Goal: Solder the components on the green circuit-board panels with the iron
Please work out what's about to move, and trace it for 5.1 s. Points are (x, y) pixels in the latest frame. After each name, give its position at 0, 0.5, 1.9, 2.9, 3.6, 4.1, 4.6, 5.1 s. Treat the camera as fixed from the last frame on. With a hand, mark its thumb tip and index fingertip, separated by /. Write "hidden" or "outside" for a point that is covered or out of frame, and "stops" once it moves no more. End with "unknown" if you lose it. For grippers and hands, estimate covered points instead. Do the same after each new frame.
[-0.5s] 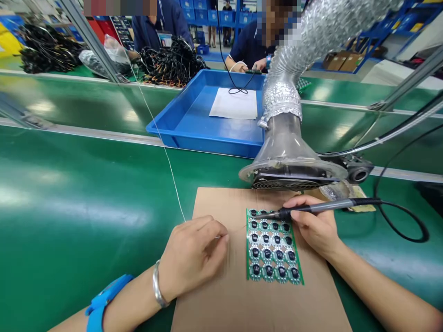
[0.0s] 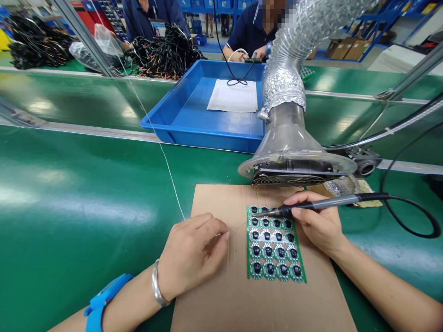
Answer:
soldering iron: (318, 205) (317, 206) (320, 206) (334, 205) (333, 213) stops
thin silver solder wire: (174, 189) (177, 188) (184, 181) (183, 178) (183, 183) (183, 185) (185, 184) (187, 183)
left hand: (223, 234)/(225, 236) (225, 231)/(227, 234) (233, 229)/(235, 232) (240, 234)/(240, 239) (244, 236)/(244, 242) (244, 235)/(243, 241) (246, 233)/(245, 238) (248, 231)/(247, 235)
right hand: (292, 209)/(288, 203) (291, 209)/(288, 203) (295, 210)/(293, 205) (308, 207)/(306, 202) (308, 213)/(306, 209) (304, 213)/(300, 210) stops

